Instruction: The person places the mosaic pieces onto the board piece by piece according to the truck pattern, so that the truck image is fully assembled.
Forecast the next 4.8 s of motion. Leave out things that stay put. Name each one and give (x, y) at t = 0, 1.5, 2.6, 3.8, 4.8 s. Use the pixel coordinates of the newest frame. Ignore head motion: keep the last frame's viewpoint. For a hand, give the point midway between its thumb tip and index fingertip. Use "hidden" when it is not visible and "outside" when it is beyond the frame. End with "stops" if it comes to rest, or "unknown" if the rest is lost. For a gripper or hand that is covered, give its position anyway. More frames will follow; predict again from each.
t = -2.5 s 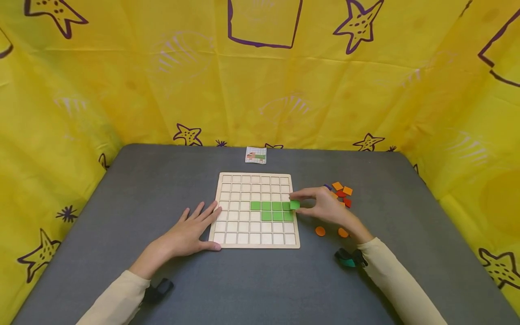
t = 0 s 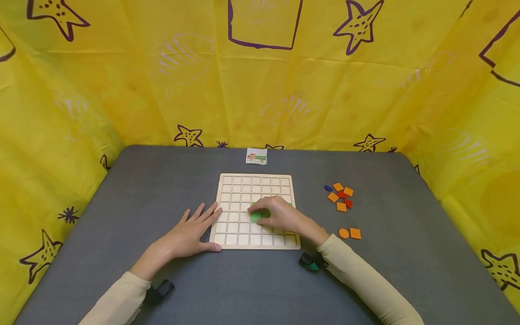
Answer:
orange square tile: (333, 197) (333, 197) (334, 197) (332, 198) (320, 196)
right hand: (248, 219) (288, 205) (321, 195) (326, 198) (316, 195)

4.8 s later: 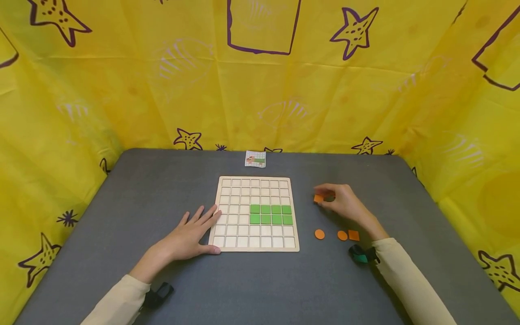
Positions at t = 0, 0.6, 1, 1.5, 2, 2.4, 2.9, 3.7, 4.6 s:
orange square tile: (318, 198) (307, 197) (296, 196) (285, 198) (270, 198) (262, 202) (250, 205) (244, 209) (244, 209)
right hand: (314, 197) (303, 196) (290, 196) (278, 197) (264, 198) (255, 202) (243, 205) (236, 210) (251, 203)

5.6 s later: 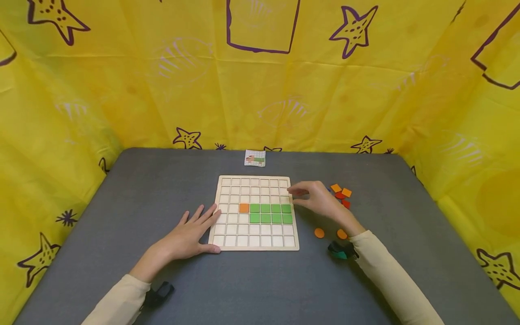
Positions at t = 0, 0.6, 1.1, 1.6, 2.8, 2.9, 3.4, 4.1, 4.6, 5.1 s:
orange square tile: hidden hidden hidden (339, 208) (327, 202) (325, 201) (311, 201) (290, 195) (277, 195) (264, 199)
right hand: (288, 198) (310, 200) (324, 203) (334, 206) (324, 202) (322, 201) (306, 200) (285, 196) (271, 196) (258, 199)

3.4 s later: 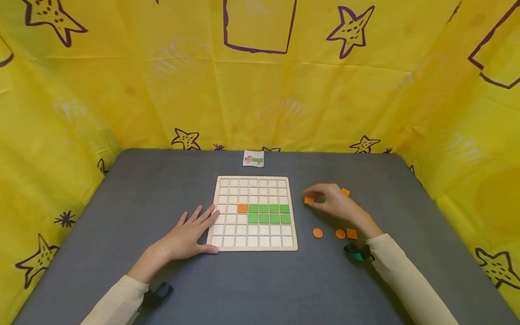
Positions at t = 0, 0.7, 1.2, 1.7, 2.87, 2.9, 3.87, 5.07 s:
orange square tile: (309, 200) (289, 195) (276, 195) (263, 199) (245, 199) stops
right hand: (305, 200) (283, 196) (269, 196) (256, 200) (236, 199) (236, 199) (248, 192) (296, 183)

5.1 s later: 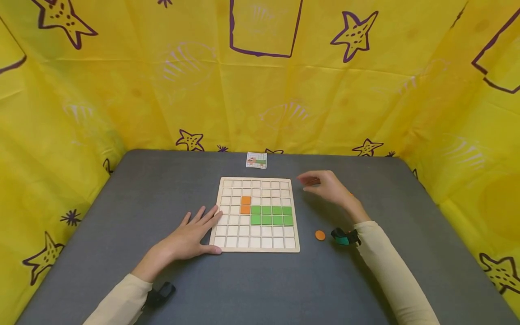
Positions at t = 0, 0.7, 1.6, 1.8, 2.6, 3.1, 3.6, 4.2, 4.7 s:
orange square tile: hidden hidden (347, 195) (347, 195) (348, 195) (346, 194) (336, 194) (319, 194) (308, 193)
right hand: (299, 185) (323, 185) (344, 193) (345, 194) (346, 194) (344, 193) (334, 192) (317, 194) (305, 193)

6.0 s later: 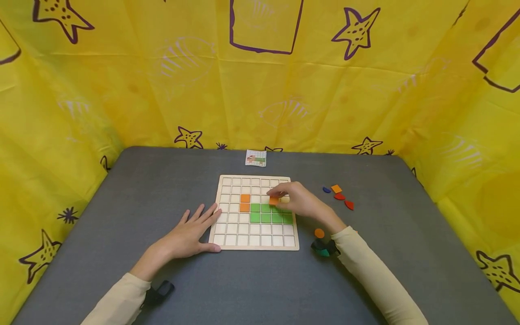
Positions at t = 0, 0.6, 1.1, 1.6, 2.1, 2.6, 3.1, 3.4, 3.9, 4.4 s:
orange square tile: (274, 201) (260, 209) (247, 214) stops
right hand: (269, 202) (254, 209) (241, 217) (237, 219) (237, 220) (247, 214) (267, 205) (277, 201) (298, 198) (316, 197)

